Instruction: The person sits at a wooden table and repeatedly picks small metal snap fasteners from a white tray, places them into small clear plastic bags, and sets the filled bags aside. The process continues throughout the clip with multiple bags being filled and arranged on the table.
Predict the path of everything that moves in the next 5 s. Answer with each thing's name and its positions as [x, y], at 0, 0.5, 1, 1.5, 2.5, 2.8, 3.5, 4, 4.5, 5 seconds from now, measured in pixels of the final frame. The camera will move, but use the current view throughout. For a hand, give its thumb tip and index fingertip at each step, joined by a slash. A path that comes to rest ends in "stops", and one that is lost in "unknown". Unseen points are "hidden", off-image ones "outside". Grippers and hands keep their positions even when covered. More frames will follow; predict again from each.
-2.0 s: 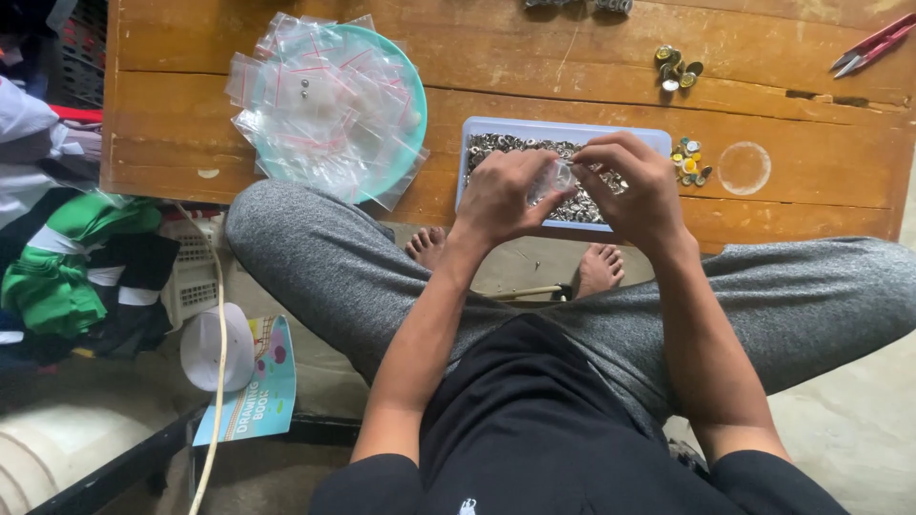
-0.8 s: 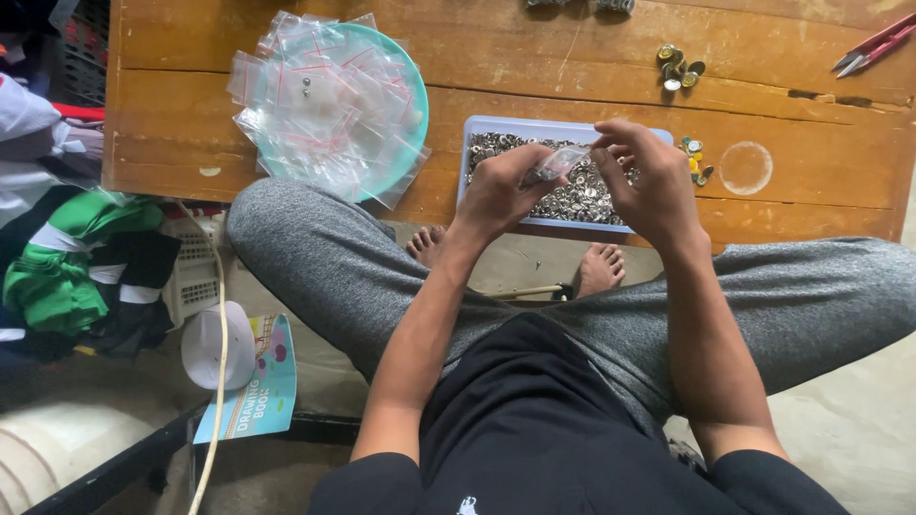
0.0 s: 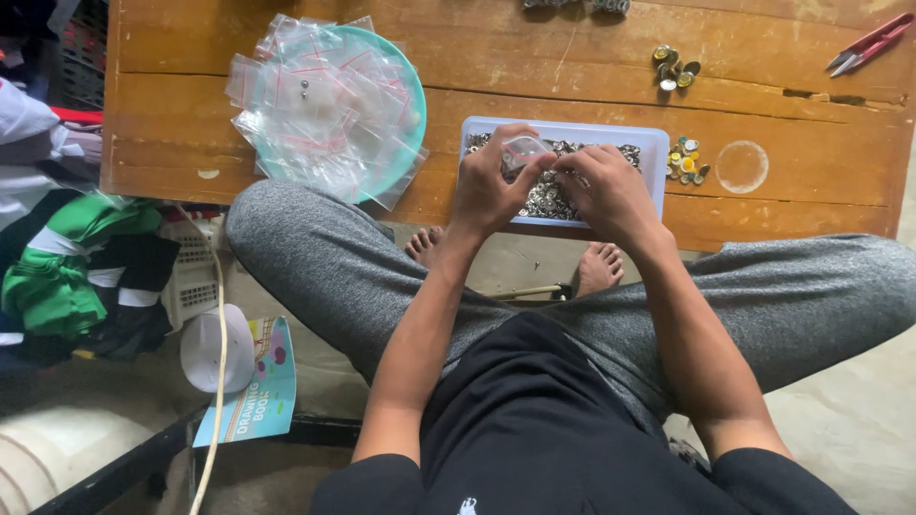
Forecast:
small clear zip bag: [522, 156] [523, 158] [524, 158] [526, 158] [544, 179] [547, 178] [543, 175] [541, 174] [542, 175] [543, 182]
left hand: [554, 159]/[537, 137] [557, 163]/[533, 156] [556, 160]/[531, 164] [554, 161]/[532, 164] [570, 196]/[554, 172] [572, 192]/[557, 175] [569, 186]/[551, 174] [568, 183]/[548, 176] [569, 186]/[550, 175] [569, 192]/[552, 179]
right hand: [562, 179]/[554, 166] [564, 174]/[555, 165] [563, 174]/[555, 164] [564, 175]/[555, 164] [555, 171]/[556, 163] [576, 155]/[575, 145] [555, 190]/[564, 190] [560, 183]/[561, 172] [575, 160]/[572, 151] [567, 178]/[568, 166]

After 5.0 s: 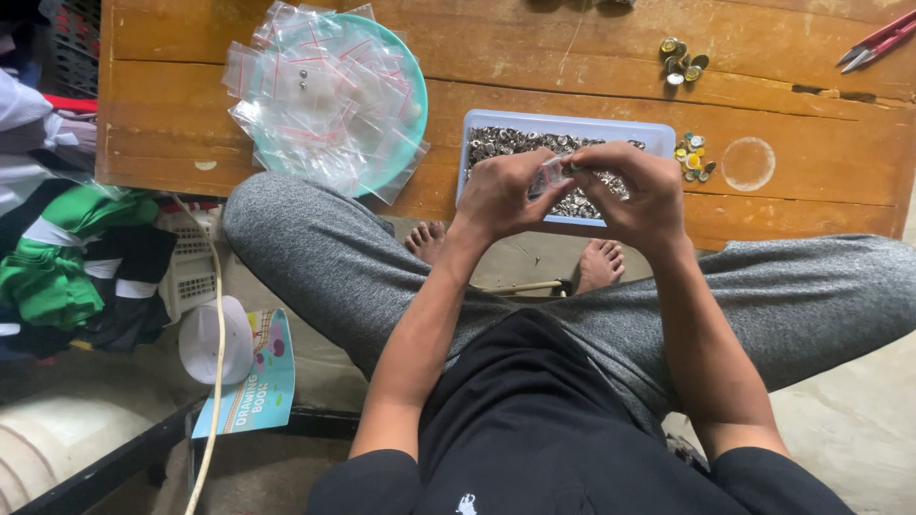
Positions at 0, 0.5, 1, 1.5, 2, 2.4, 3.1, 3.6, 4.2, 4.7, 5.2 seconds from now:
small clear zip bag: [548, 176] [549, 173] [549, 172] [551, 173] [556, 176] [554, 177] [528, 150] [540, 154] [538, 158] [545, 175] [536, 158]
left hand: [575, 187]/[557, 174] [572, 183]/[557, 172] [574, 181]/[555, 174] [574, 184]/[556, 174] [570, 188]/[556, 175] [570, 191]/[554, 175] [561, 160]/[544, 135] [553, 162]/[560, 139] [568, 170]/[548, 147] [573, 192]/[552, 178] [552, 167]/[545, 167]
right hand: [573, 172]/[575, 161] [577, 161]/[575, 163] [576, 195]/[570, 171] [584, 172]/[576, 166] [583, 158]/[578, 155] [586, 164]/[577, 151] [565, 189]/[551, 178] [581, 167]/[570, 151] [586, 167]/[573, 155] [563, 164]/[557, 156] [560, 196]/[551, 176]

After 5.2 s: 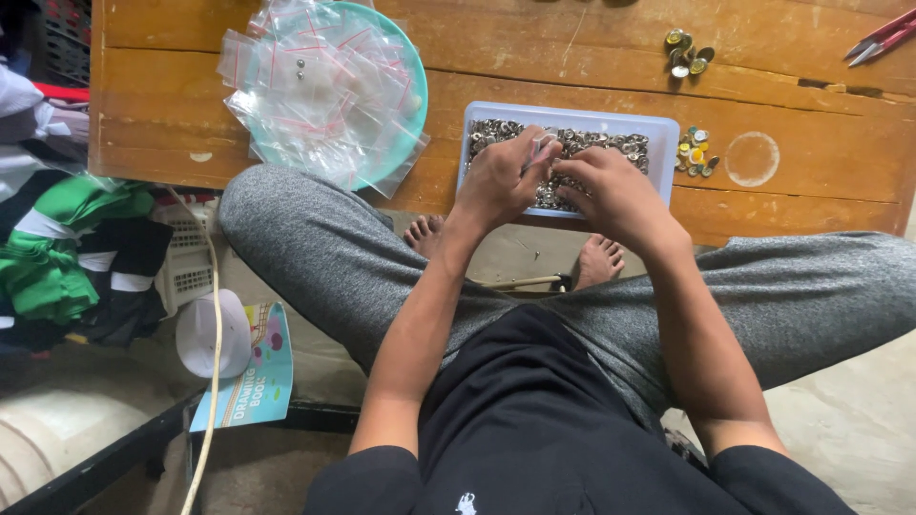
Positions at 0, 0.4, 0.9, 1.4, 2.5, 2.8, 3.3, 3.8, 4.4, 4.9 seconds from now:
small clear zip bag: [540, 150] [544, 157] [545, 160] [548, 169] [538, 151] [540, 153] [539, 155] [545, 155] [540, 150] [529, 143]
left hand: [556, 159]/[548, 159] [573, 168]/[552, 161] [569, 170]/[551, 160] [570, 182]/[554, 165] [568, 158]/[549, 150] [566, 160]/[549, 154] [569, 160]/[547, 157] [569, 165]/[552, 159] [559, 167]/[561, 142] [565, 151]/[559, 132]
right hand: [563, 189]/[554, 168] [572, 183]/[574, 172] [580, 151]/[580, 143] [568, 159]/[564, 146] [561, 172]/[561, 175] [572, 168]/[558, 161] [579, 150]/[575, 155] [587, 135]/[575, 130] [587, 140]/[580, 128] [588, 164]/[583, 135]

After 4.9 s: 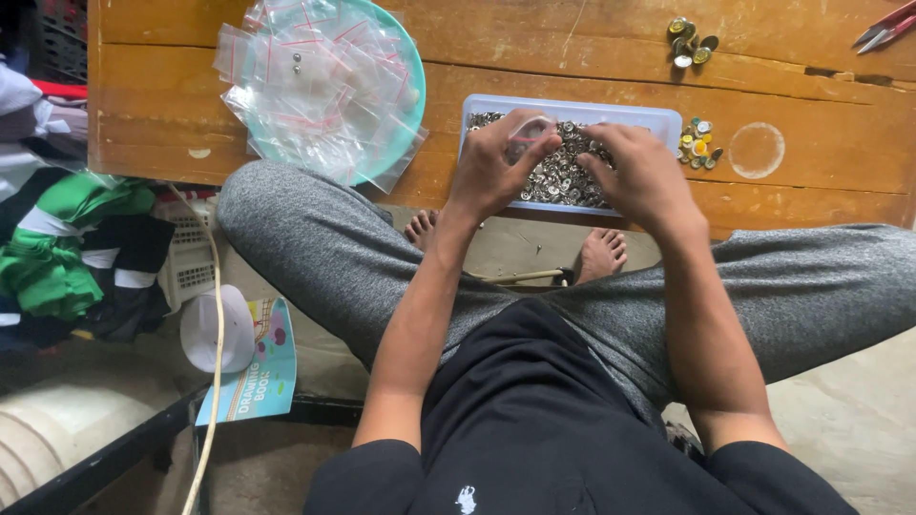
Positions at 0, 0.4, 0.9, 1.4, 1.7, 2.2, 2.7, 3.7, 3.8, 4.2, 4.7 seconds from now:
small clear zip bag: [528, 137] [526, 141] [531, 141] [543, 156] [543, 159] [539, 142] [528, 140] [547, 162] [547, 161] [544, 160] [541, 152]
left hand: [565, 145]/[559, 126] [558, 137]/[543, 130] [559, 141]/[553, 131] [572, 165]/[562, 155] [571, 173]/[563, 156] [568, 157]/[556, 133] [560, 153]/[542, 107] [568, 170]/[557, 153] [567, 172]/[558, 154] [569, 176]/[560, 151] [571, 175]/[562, 146]
right hand: [588, 158]/[583, 128] [572, 181]/[560, 169] [583, 142]/[570, 133] [564, 141]/[558, 135] [568, 141]/[561, 140] [579, 148]/[571, 131] [562, 181]/[551, 173] [574, 146]/[563, 134] [573, 150]/[561, 134] [574, 150]/[570, 139] [587, 132]/[589, 126]

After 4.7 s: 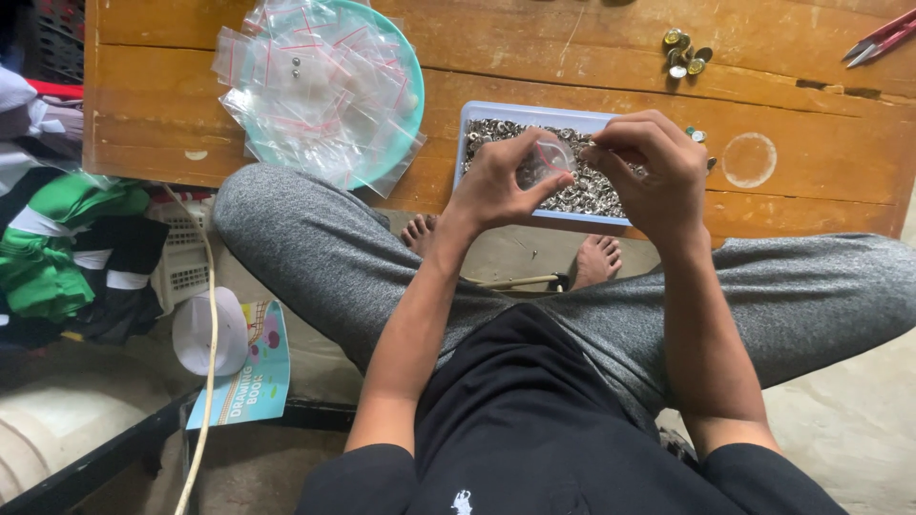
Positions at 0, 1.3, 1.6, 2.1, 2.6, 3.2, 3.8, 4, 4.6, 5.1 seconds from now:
small clear zip bag: [544, 160] [521, 120] [511, 115] [524, 126] [531, 146] [545, 157] [548, 156] [533, 146] [523, 141] [526, 145]
left hand: [573, 183]/[565, 154] [541, 144]/[523, 105] [534, 129]/[521, 106] [547, 140]/[541, 121] [566, 157]/[542, 144] [573, 177]/[553, 163] [570, 170]/[551, 166] [562, 160]/[545, 152] [554, 138]/[544, 132] [556, 146]/[545, 140]
right hand: [590, 142]/[592, 136] [576, 170]/[566, 152] [564, 179]/[577, 138] [572, 157]/[562, 144] [584, 151]/[568, 138] [573, 131]/[552, 109] [578, 131]/[558, 115] [587, 145]/[573, 136] [553, 193]/[545, 154] [571, 163]/[559, 145]

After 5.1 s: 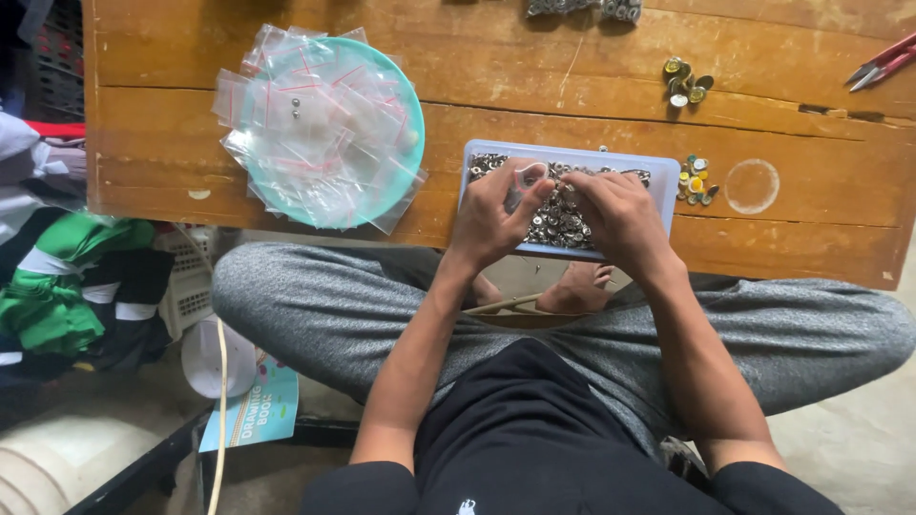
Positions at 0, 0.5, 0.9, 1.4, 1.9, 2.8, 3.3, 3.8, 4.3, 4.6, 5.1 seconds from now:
small clear zip bag: [524, 185] [523, 186] [538, 199] [534, 199] [535, 197] [509, 189] [505, 189] [535, 203] [551, 209] [542, 207] [542, 210]
left hand: [554, 188]/[543, 179] [552, 181]/[538, 189] [566, 201]/[553, 199] [562, 201]/[550, 197] [564, 206]/[551, 194] [536, 189]/[524, 166] [532, 195]/[514, 175] [559, 208]/[552, 194] [565, 217]/[558, 196] stops
right hand: [571, 194]/[558, 177] [580, 184]/[572, 174] [578, 190]/[568, 186] [580, 186]/[569, 179] [585, 181]/[581, 177] [519, 206]/[514, 196] [558, 216]/[547, 208] [597, 195]/[581, 179] [581, 190]/[579, 187] [564, 201]/[550, 176] [578, 202]/[560, 174]

